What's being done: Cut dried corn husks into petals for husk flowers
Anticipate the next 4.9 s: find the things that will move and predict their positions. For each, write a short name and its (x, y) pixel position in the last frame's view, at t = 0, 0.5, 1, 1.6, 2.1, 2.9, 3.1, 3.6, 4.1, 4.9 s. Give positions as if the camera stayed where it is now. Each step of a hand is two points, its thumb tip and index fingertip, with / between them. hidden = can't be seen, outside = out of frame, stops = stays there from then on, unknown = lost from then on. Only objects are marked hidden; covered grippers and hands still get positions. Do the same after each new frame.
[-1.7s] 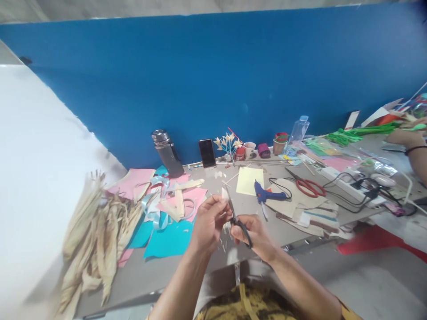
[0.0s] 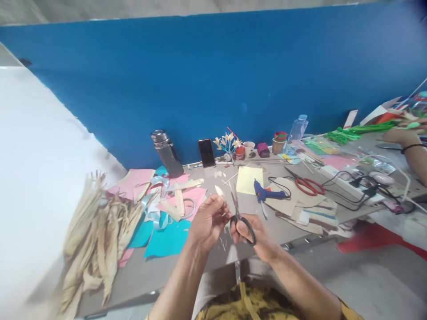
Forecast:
black-handled scissors: (238, 216) (250, 202) (247, 200) (246, 199) (231, 219) (225, 214) (227, 214) (226, 215) (227, 211) (227, 211)
small corn husk petal: (220, 192) (233, 206) (228, 204) (226, 205) (226, 218) (204, 192) (208, 191) (212, 194) (222, 197) (224, 200)
left hand: (225, 198)/(220, 204) (235, 206)/(229, 211) (229, 205)/(226, 212) (226, 208)/(223, 213) (228, 220)/(231, 226) (205, 194)/(202, 200) (209, 193)/(205, 199) (213, 194)/(210, 202) (222, 201)/(220, 207) (225, 200)/(220, 202)
right hand: (238, 224)/(234, 238) (236, 208)/(238, 204) (233, 210)/(235, 207) (234, 210)/(235, 209) (225, 233)/(229, 236) (234, 218)/(232, 222) (235, 219)/(231, 219) (234, 217)/(230, 221) (224, 202)/(227, 210) (239, 203)/(236, 206)

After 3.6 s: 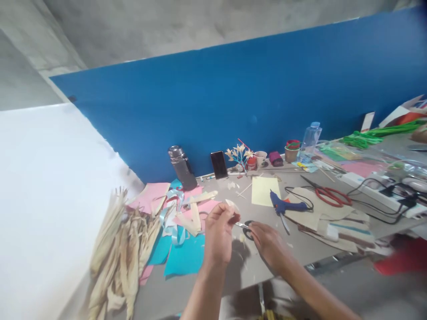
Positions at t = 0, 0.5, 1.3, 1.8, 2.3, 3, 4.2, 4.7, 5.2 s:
small corn husk petal: (232, 206) (242, 209) (244, 212) (243, 214) (240, 208) (247, 200) (248, 197) (246, 201) (245, 206)
left hand: (234, 206)/(231, 214) (243, 213)/(241, 220) (245, 212)/(240, 214) (243, 212)/(240, 216) (233, 207)/(235, 215) (241, 206)/(241, 210) (242, 202)/(244, 207) (243, 199)/(245, 207) (247, 209)/(246, 211)
right hand: (253, 229)/(248, 233) (244, 214)/(248, 222) (260, 215)/(256, 218) (257, 207)/(253, 219) (246, 210)/(250, 221) (252, 203)/(255, 214) (253, 199)/(255, 209) (250, 202)/(252, 213) (249, 208)/(252, 217)

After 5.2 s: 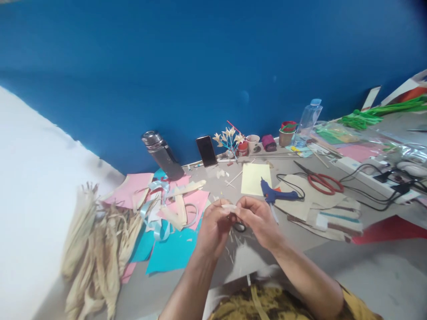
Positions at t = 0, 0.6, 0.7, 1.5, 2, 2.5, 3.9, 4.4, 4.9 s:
small corn husk petal: (230, 207) (230, 207) (230, 204) (228, 220) (229, 205) (227, 205) (229, 205) (225, 204) (208, 207)
left hand: (231, 211)/(230, 214) (222, 200)/(228, 208) (220, 202)/(227, 209) (220, 209)/(218, 219) (226, 209)/(229, 216) (226, 207)/(225, 214) (231, 208)/(230, 212) (228, 208)/(223, 212) (212, 210)/(208, 215)

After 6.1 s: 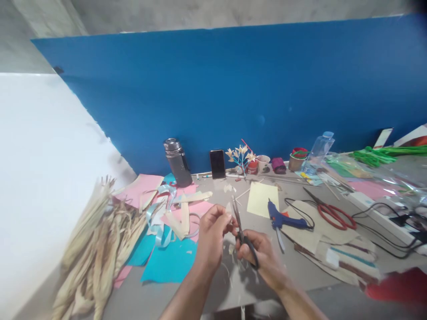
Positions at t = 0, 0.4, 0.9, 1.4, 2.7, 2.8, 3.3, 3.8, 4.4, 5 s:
black-handled scissors: (241, 233) (240, 236) (240, 240) (241, 241) (247, 252) (245, 249) (242, 252) (243, 253) (241, 252) (244, 241)
small corn husk petal: (229, 211) (230, 209) (230, 211) (231, 212) (230, 218) (230, 216) (229, 219) (229, 219) (227, 221) (228, 224)
left hand: (232, 214)/(229, 222) (232, 214)/(228, 222) (233, 216)/(229, 223) (234, 216)/(231, 226) (231, 223)/(229, 231) (231, 224)/(229, 232) (230, 225)/(227, 233) (231, 227)/(227, 235) (232, 226)/(226, 233) (231, 225)/(228, 226)
right hand: (241, 245)/(240, 255) (237, 250)/(239, 258) (234, 254)/(240, 261) (234, 252)/(241, 262) (249, 263)/(242, 274) (246, 264)/(242, 274) (237, 263)/(244, 277) (246, 267)/(244, 280) (241, 267)/(242, 280) (238, 254)/(249, 260)

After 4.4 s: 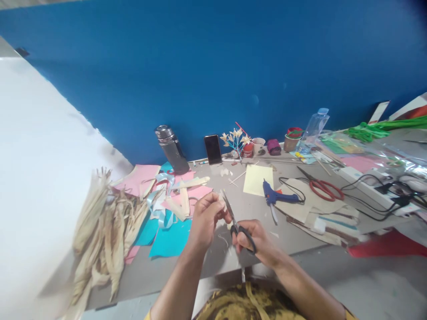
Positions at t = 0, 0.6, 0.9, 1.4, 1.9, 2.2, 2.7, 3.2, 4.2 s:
black-handled scissors: (236, 226) (239, 217) (240, 217) (241, 220) (233, 228) (235, 229) (239, 220) (238, 216) (236, 218)
small corn husk petal: (222, 200) (221, 201) (224, 212) (210, 204) (213, 201) (215, 200) (217, 208) (218, 195) (233, 213)
left hand: (226, 204)/(221, 211) (225, 203)/(222, 204) (221, 217)/(223, 215) (209, 215)/(206, 218) (211, 210)/(210, 216) (214, 210)/(213, 216) (215, 210)/(213, 217) (210, 196)/(210, 196) (233, 210)/(229, 212)
right hand: (235, 237)/(237, 248) (234, 229)/(245, 233) (239, 230)/(248, 225) (232, 236)/(236, 229) (229, 247)/(236, 246) (230, 246)/(239, 247) (236, 232)/(246, 236) (243, 228)/(244, 222) (239, 215)/(242, 219)

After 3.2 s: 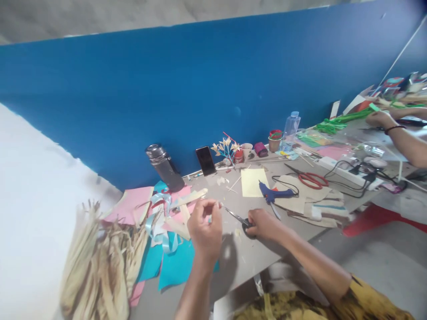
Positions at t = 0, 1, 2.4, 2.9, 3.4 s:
small corn husk petal: (219, 205) (237, 221) (221, 168) (221, 182) (221, 182)
left hand: (217, 206)/(217, 206) (242, 214)/(239, 218) unknown
right hand: (251, 233)/(251, 226) (249, 219)/(252, 222) (221, 168)/(224, 166) (213, 237)/(218, 237) (247, 252)/(250, 251)

